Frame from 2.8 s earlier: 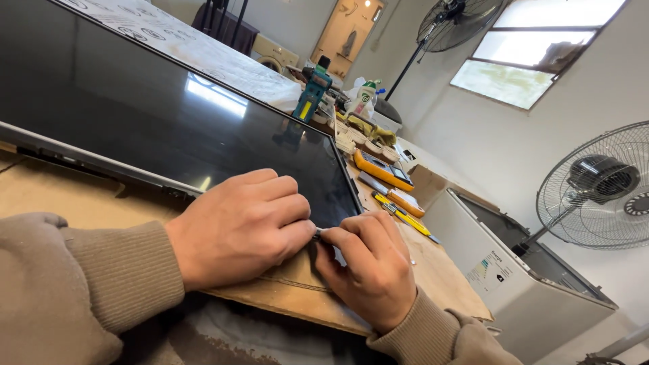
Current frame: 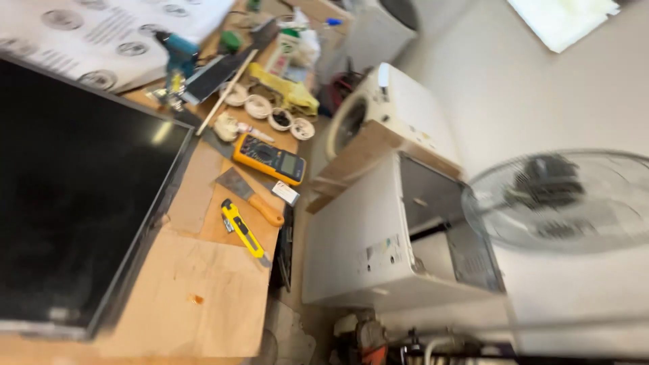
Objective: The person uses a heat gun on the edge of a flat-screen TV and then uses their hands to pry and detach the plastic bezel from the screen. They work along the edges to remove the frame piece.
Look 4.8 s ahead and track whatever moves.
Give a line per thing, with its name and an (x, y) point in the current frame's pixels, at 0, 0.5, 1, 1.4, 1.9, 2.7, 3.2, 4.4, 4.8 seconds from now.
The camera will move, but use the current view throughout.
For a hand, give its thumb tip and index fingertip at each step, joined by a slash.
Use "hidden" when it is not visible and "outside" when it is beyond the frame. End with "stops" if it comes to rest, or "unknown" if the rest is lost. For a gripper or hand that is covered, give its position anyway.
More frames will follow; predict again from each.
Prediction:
black flat-screen TV with plastic bezel: (71, 193) (71, 193) (71, 193) outside outside (11, 222) (12, 220) outside outside

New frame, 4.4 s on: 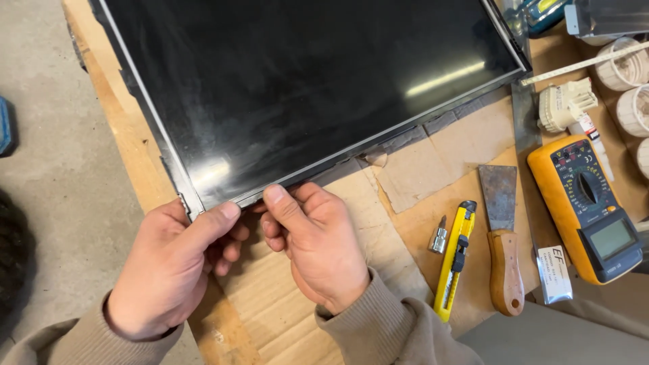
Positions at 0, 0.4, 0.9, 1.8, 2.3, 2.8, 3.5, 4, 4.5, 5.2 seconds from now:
black flat-screen TV with plastic bezel: (299, 71) (305, 73) (301, 73) (303, 19) outside outside (473, 65) (496, 54) (483, 63) (481, 60)
right hand: (274, 188)/(265, 200) (282, 187)/(274, 200) (306, 178)/(297, 189) (363, 159)/(350, 171) (367, 167)/(354, 180) (431, 149)/(424, 150) (457, 144)/(453, 148) (507, 142)/(505, 147) (491, 139)/(477, 138) (490, 138)/(483, 141)

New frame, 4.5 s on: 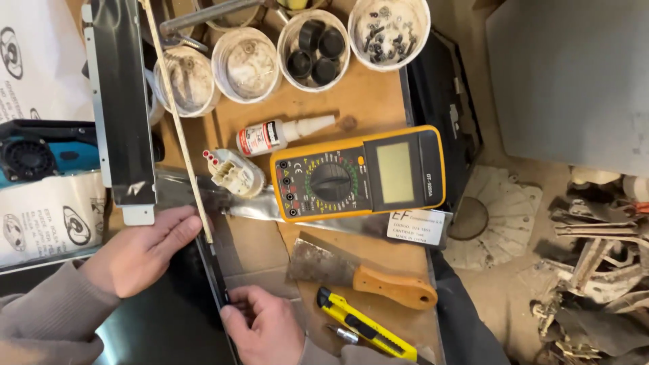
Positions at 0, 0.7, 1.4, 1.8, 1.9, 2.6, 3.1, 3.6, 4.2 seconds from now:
black flat-screen TV with plastic bezel: (147, 319) (147, 320) (150, 318) (152, 315) (152, 315) (145, 313) (144, 304) (166, 307) (167, 307)
left hand: (197, 222)/(198, 215) (197, 226)/(202, 218) (202, 224)/(201, 228) (200, 224)/(209, 218) (201, 223)/(209, 220) (194, 224)/(209, 220) (176, 219)/(182, 220) (171, 219)/(188, 217) (170, 221)/(184, 220)
right hand: (226, 310)/(228, 301) (225, 308)/(230, 296) (224, 313)/(229, 298) (224, 314)/(230, 298) (224, 314)/(230, 298) (227, 311)/(233, 295) (257, 312)/(257, 294) (292, 328)/(294, 307) (292, 326)/(295, 303)

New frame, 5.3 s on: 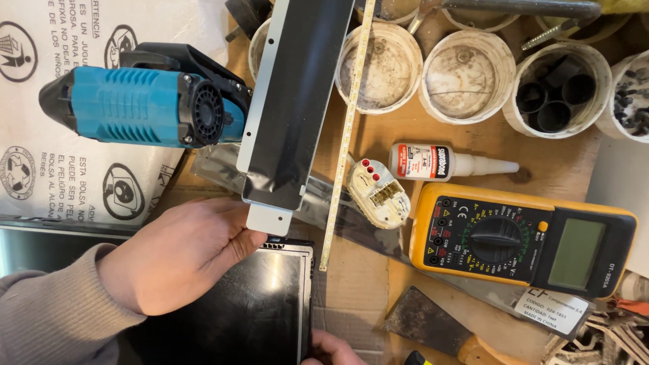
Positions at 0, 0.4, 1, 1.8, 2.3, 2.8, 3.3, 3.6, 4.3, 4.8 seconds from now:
black flat-screen TV with plastic bezel: (193, 324) (198, 320) (203, 333) outside outside outside outside outside outside outside
left hand: (263, 236)/(264, 235) (266, 238)/(266, 237) (310, 248)/(304, 249) (337, 306)/(314, 270) (327, 307)/(305, 278) (286, 266)/(274, 253) (288, 276)/(293, 250) (284, 266)/(289, 246) (285, 259)/(289, 250) (287, 268)/(295, 251)
right hand: (302, 362)/(306, 333) (300, 359)/(305, 331) (295, 354)/(302, 330) (313, 359)/(315, 343) (312, 363)/(313, 348) outside/(313, 323) outside/(319, 323) outside/(318, 322) outside/(319, 326) outside/(316, 326)

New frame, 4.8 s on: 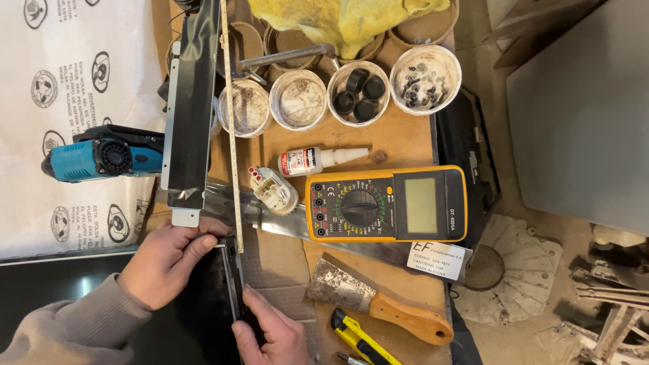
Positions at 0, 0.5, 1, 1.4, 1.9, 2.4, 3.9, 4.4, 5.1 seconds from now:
black flat-screen TV with plastic bezel: (157, 324) (161, 315) (164, 311) (171, 308) (177, 304) (179, 303) (178, 302) (178, 302) (158, 313)
right hand: (241, 325)/(248, 289) (241, 321)/(250, 289) (241, 321)/(253, 287) (239, 318)/(252, 285) (239, 316)/(252, 287) (232, 327)/(249, 286) (238, 327)/(249, 287) (239, 326)/(249, 287) (244, 334)/(262, 292)

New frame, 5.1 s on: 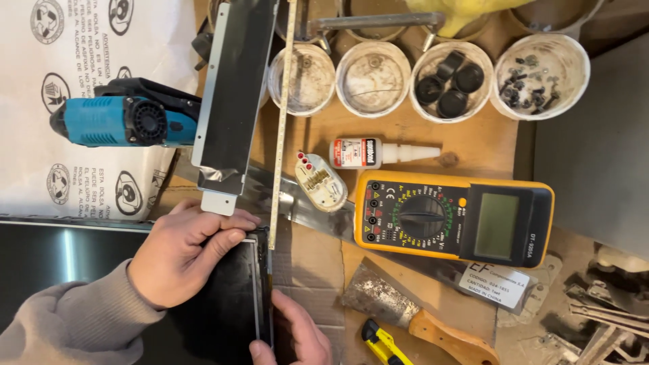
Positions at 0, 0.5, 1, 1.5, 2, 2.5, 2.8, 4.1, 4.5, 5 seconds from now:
black flat-screen TV with plastic bezel: (167, 319) (169, 322) (159, 330) (152, 339) (150, 336) (158, 334) (157, 336) (19, 333) outside outside
left hand: (238, 235)/(247, 225) (237, 238)/(246, 230) (234, 239)/(243, 229) (233, 241)/(243, 232) (226, 251)/(239, 236) (225, 249)/(239, 236) (227, 250)/(240, 235) (220, 246)/(234, 237) (220, 248)/(233, 238) (218, 255)/(235, 237)
right hand: (258, 342)/(278, 295) (260, 340)/(280, 302) (262, 338)/(279, 302) (261, 340)/(278, 301) (261, 340)/(273, 301) (264, 340)/(278, 301) (263, 339)/(275, 300) (220, 299)/(247, 269) (211, 307)/(238, 290) (209, 306)/(240, 299)

